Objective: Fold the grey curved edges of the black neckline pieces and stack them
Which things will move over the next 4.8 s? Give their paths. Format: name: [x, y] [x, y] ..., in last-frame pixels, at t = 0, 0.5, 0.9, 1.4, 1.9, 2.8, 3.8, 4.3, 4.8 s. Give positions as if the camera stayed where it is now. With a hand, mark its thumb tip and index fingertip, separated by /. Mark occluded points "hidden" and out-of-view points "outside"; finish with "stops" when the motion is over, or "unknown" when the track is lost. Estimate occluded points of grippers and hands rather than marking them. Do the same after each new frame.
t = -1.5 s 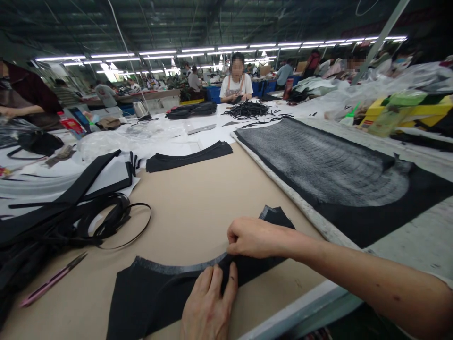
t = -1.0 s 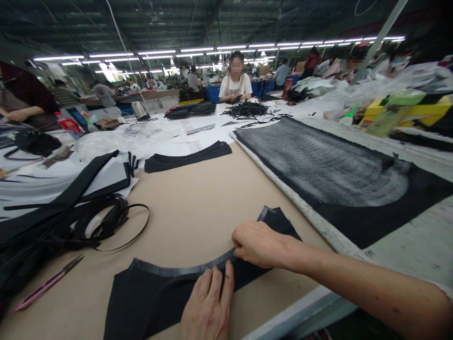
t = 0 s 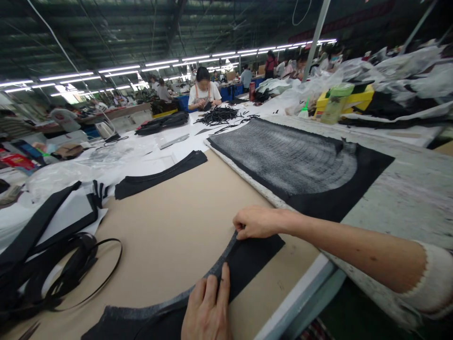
black neckline piece with grey curved edge: [193, 304] [193, 303] [199, 299] [202, 294] stops
left hand: [213, 300]/[225, 265] [213, 294]/[225, 265] [226, 285]/[231, 260] [225, 278]/[234, 255] stops
right hand: [239, 238]/[241, 235] [239, 239]/[242, 234] [241, 232]/[239, 221] [247, 220]/[240, 215] [249, 218]/[240, 213] [245, 225]/[246, 224] [246, 222]/[246, 225] [253, 208]/[254, 212] [279, 221]/[279, 229]

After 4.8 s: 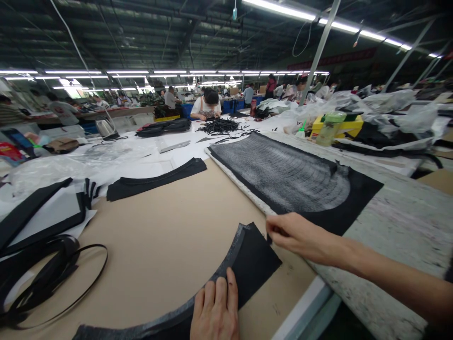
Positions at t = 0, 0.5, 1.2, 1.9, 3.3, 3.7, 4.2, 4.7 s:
black neckline piece with grey curved edge: [194, 312] [185, 334] outside [180, 336] [189, 323] [190, 318] [190, 317] [189, 322]
left hand: [221, 297]/[233, 271] [223, 309]/[226, 277] outside outside/[114, 333] outside/[82, 337] outside outside/[82, 334] outside
right hand: [278, 238]/[278, 246] [247, 316]/[231, 329] [190, 323]/outside [198, 326]/[169, 334] outside outside outside outside

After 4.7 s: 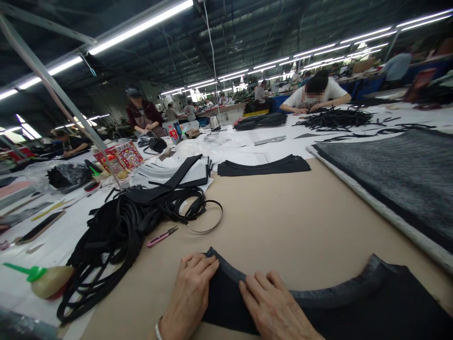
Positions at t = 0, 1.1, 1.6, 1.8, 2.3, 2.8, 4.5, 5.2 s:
black neckline piece with grey curved edge: [303, 314] [299, 317] [297, 316] [296, 316] [298, 317] [291, 312] hidden [297, 332]
left hand: [208, 272]/[225, 264] [213, 257]/[219, 258] [211, 256]/[220, 268] [210, 262]/[221, 268] [191, 269]/[211, 265] [189, 273]/[211, 264] unknown
right hand: [250, 299]/[244, 288] [230, 269]/[225, 265] [232, 271]/[222, 273] [232, 276]/[222, 276] [234, 279]/[220, 269] [225, 274]/[211, 265] [232, 259]/[219, 248] [256, 292]/[251, 283]

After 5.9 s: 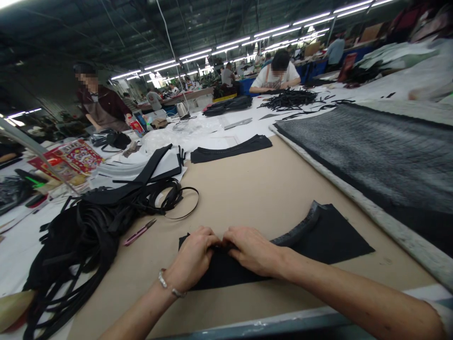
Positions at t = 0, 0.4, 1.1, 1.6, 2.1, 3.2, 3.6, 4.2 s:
black neckline piece with grey curved edge: [262, 264] [263, 265] [264, 264] [266, 265] [270, 261] [270, 266] [268, 270] [266, 273]
left hand: [210, 247]/[226, 250] [212, 249]/[229, 248] [210, 256]/[228, 247] [213, 261]/[232, 246] [211, 271]/[229, 250] [193, 262]/[209, 245] [225, 261]/[232, 246] [233, 260]/[250, 252]
right hand: [234, 251]/[227, 251] [234, 251]/[228, 251] [240, 253]/[232, 254] [243, 253]/[238, 260] [244, 254]/[237, 262] [238, 262]/[236, 265] [241, 259]/[234, 257] [256, 258]/[249, 257]

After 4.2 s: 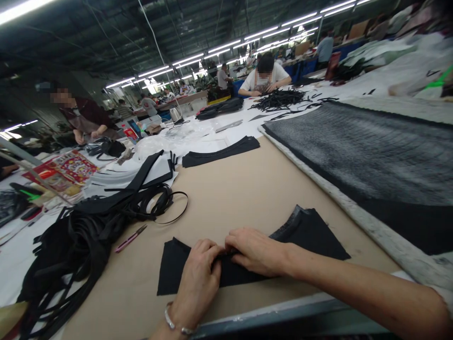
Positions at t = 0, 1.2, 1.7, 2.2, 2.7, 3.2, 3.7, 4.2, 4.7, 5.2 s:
black neckline piece with grey curved edge: [244, 270] [244, 270] [236, 279] [240, 280] [246, 281] [239, 282] [246, 283] [243, 283] [239, 285] [237, 286]
left hand: [214, 260]/[230, 251] [216, 278]/[234, 254] [203, 273]/[224, 258] [226, 265]/[242, 259] [231, 270]/[247, 263] [217, 286]/[237, 267] [240, 270]/[253, 269] [239, 286]/[254, 265] [231, 288]/[243, 266] [248, 274]/[261, 271]
right hand: [235, 257]/[229, 256] [252, 256]/[246, 262] [244, 266]/[238, 267] [248, 265]/[244, 263] [256, 265]/[252, 271] [256, 271]/[254, 273] [261, 269]/[256, 271] [266, 269]/[263, 275] [263, 276]/[265, 276] [269, 275]/[264, 273]

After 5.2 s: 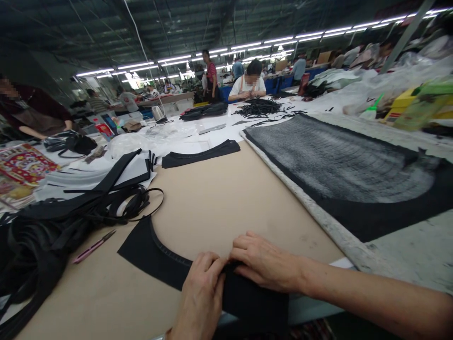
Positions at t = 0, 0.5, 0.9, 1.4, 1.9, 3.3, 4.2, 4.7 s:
left hand: [221, 272]/[232, 268] [225, 278]/[234, 267] [226, 286]/[236, 262] [226, 286]/[240, 265] [236, 278]/[249, 259] [250, 278]/[261, 257] [257, 279]/[267, 258] [256, 276]/[270, 256]
right hand: [239, 271]/[236, 270] [244, 268]/[239, 271] [250, 266]/[244, 270] [254, 268]/[249, 270] [258, 268]/[257, 263] [273, 262]/[272, 260] [283, 261]/[273, 261] [287, 258]/[276, 258]

